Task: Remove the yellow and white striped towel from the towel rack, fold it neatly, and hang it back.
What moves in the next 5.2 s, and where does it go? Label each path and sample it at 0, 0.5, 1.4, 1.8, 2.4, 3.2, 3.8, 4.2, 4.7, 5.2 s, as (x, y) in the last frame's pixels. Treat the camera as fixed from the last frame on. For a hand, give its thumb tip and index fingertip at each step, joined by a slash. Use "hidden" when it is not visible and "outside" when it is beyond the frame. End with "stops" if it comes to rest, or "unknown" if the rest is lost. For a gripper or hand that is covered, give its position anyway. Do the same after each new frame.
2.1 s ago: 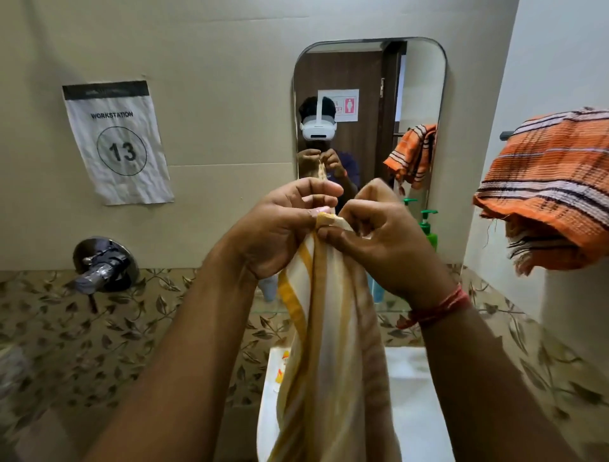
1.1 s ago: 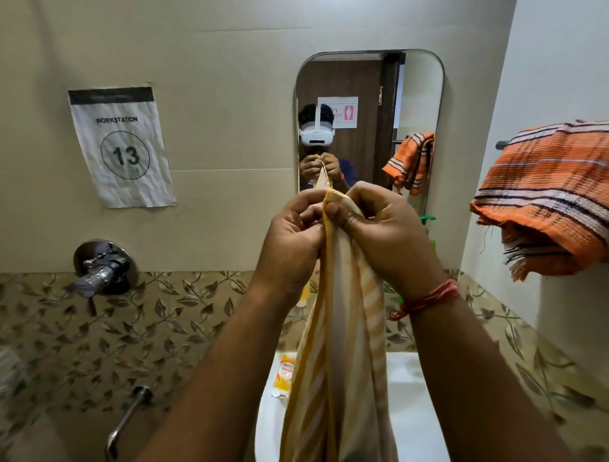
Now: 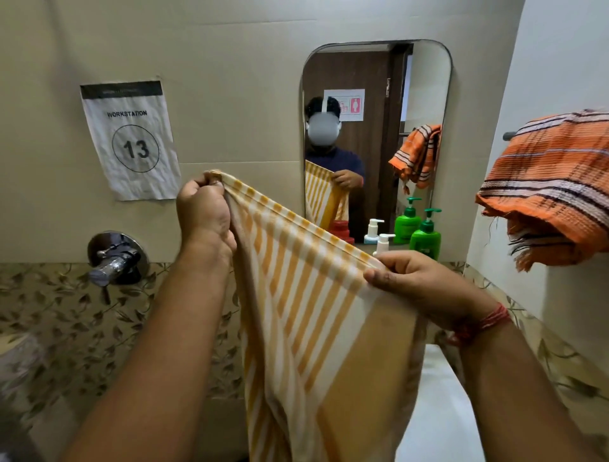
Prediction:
yellow and white striped towel: (324, 329) (314, 358) (269, 360) (265, 366) (263, 371) (264, 389) (264, 376) (257, 362) (222, 376) (209, 383)
left hand: (218, 189)/(223, 176) (273, 203)/(289, 196) (210, 201)/(237, 178) (241, 212)/(273, 191) (223, 207)/(248, 186) (252, 226)/(280, 211) (244, 234)/(268, 218) (226, 232)/(245, 222) (217, 235)/(238, 222) (209, 235)/(227, 226)
right hand: (369, 271)/(352, 277) (332, 316)/(332, 316) (309, 305)/(292, 294) (294, 305)/(284, 306) (289, 323)/(272, 321) (274, 316)/(281, 289) (280, 299)/(271, 305) (293, 332)/(284, 342) (248, 329)/(248, 313) (242, 345)/(240, 345)

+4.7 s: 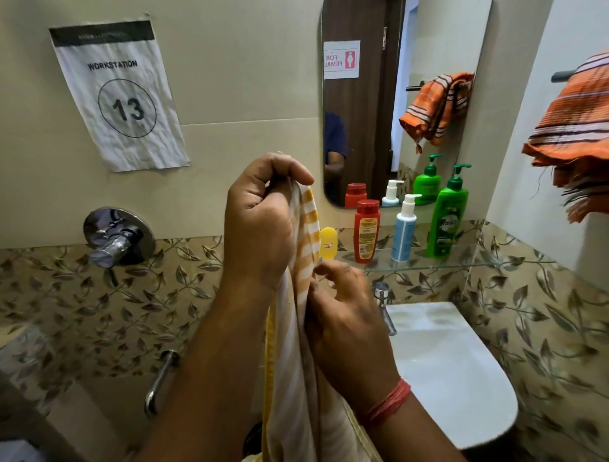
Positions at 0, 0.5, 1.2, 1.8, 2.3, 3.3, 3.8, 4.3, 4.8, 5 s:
yellow and white striped towel: (297, 352) (283, 360) (346, 359) (469, 380) (467, 356) (371, 333) (366, 326) stops
left hand: (276, 197)/(307, 178) (267, 197)/(296, 183) (266, 200)/(298, 186) (449, 252)/(449, 252) (410, 200)/(421, 203) (361, 184)/(375, 185) (351, 177)/(362, 179) (358, 176)/(369, 179) (367, 175)/(376, 178) (371, 176)/(383, 178)
right hand: (306, 300)/(303, 284) (299, 318)/(297, 318) (393, 314)/(393, 328) (445, 264)/(442, 274) (491, 320)/(471, 333) (376, 294)/(366, 283) (386, 275)/(375, 267) (391, 278)/(387, 257) (397, 276)/(391, 253) (389, 277)/(380, 256)

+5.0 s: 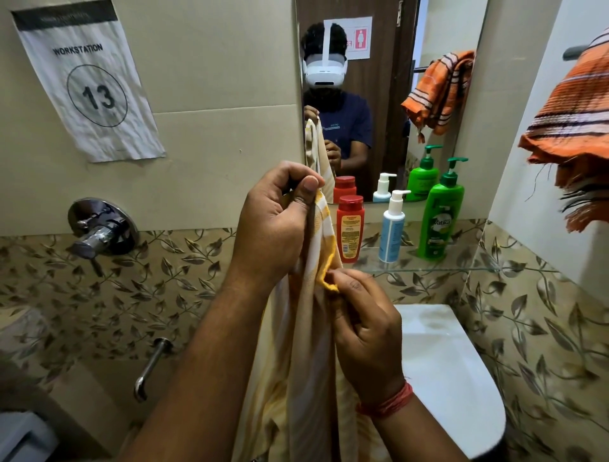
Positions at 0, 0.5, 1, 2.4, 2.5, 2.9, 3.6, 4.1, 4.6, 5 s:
yellow and white striped towel: (300, 348) (306, 353) (345, 373) (335, 345) (338, 352) (357, 361) (379, 368) (363, 362) (362, 369) (332, 351)
left hand: (312, 177)/(323, 180) (316, 180)/(327, 183) (337, 228)/(344, 207) (259, 197)/(265, 201) (260, 198)/(267, 201) (242, 199)/(248, 201) (357, 214)/(371, 187) (342, 227)/(351, 217) (328, 211)/(330, 211) (286, 171)/(284, 169)
right hand: (338, 291)/(331, 266) (331, 299)/(315, 291) (354, 280)/(363, 301) (439, 363)/(447, 387) (434, 348)/(438, 371) (478, 321)/(444, 298) (344, 227)/(350, 235) (360, 224)/(375, 246) (348, 272)/(345, 279) (381, 351)/(379, 365)

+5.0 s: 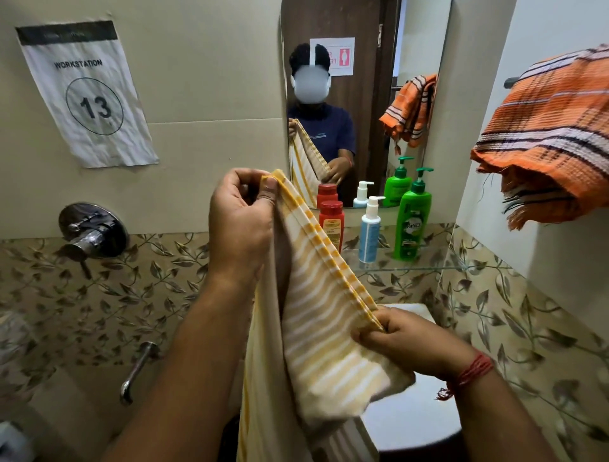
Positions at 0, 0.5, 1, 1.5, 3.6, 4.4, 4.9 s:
yellow and white striped towel: (309, 329) (302, 326) (381, 349) (384, 370) (367, 334) (356, 327) (372, 305)
left hand: (271, 176)/(269, 175) (193, 180)/(186, 177) (199, 210)/(195, 209) (210, 201)/(204, 201) (330, 184)/(336, 183) (285, 195)/(291, 184) (299, 178)/(306, 171)
right hand: (352, 332)/(351, 344) (442, 302)/(433, 316) (500, 166)/(518, 169) (540, 163)/(560, 158) (355, 184)/(363, 145) (414, 269)/(422, 261) (421, 176)/(439, 157)

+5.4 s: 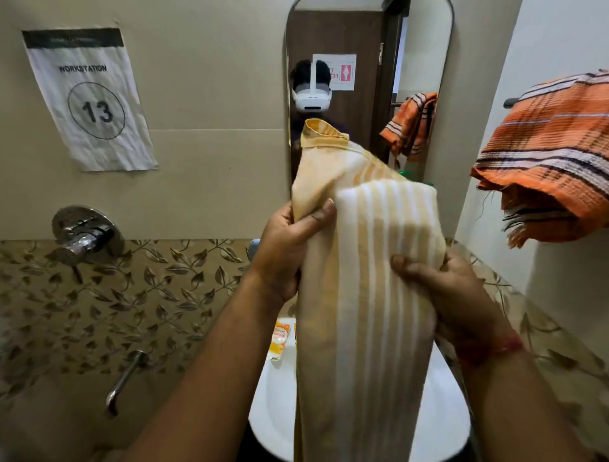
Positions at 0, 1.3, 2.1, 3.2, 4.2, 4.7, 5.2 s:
yellow and white striped towel: (364, 300) (344, 332) (367, 317) (388, 290) outside outside outside
left hand: (331, 209)/(334, 203) (321, 246)/(311, 225) (342, 247)/(341, 217) (336, 185)/(330, 160) outside outside outside
right hand: (396, 261)/(395, 243) (383, 285)/(393, 253) (418, 250)/(433, 222) (465, 173)/(493, 148) unknown

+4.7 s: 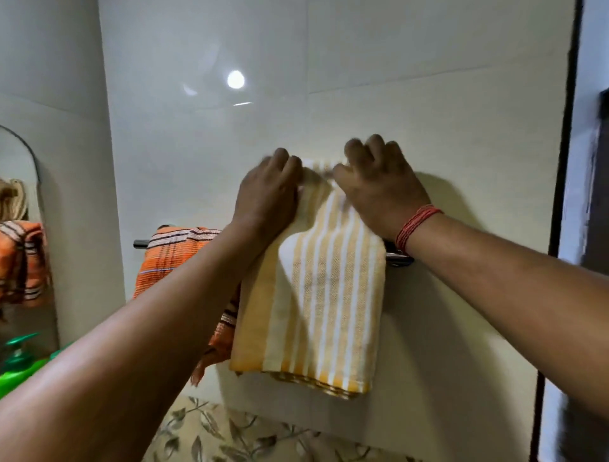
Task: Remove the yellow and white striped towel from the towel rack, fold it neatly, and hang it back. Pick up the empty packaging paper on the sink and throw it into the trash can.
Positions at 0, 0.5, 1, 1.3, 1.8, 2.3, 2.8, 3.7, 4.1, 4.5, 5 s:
yellow and white striped towel: (319, 281) (309, 317) (301, 316) (316, 307) (317, 308) (302, 322) (290, 310) hidden hidden hidden hidden
left hand: (290, 181)/(290, 174) (305, 226)/(300, 238) (269, 254)/(266, 246) (280, 233)/(273, 240) (313, 230)/(300, 245) (290, 252)/(293, 235) (50, 418)/(21, 370) outside outside outside outside
right hand: (369, 174)/(353, 176) (359, 246)/(346, 260) (348, 268)/(381, 256) (364, 251)/(379, 243) (304, 237)/(327, 252) (297, 261)/(304, 228) (68, 405)/(75, 355) outside outside outside outside

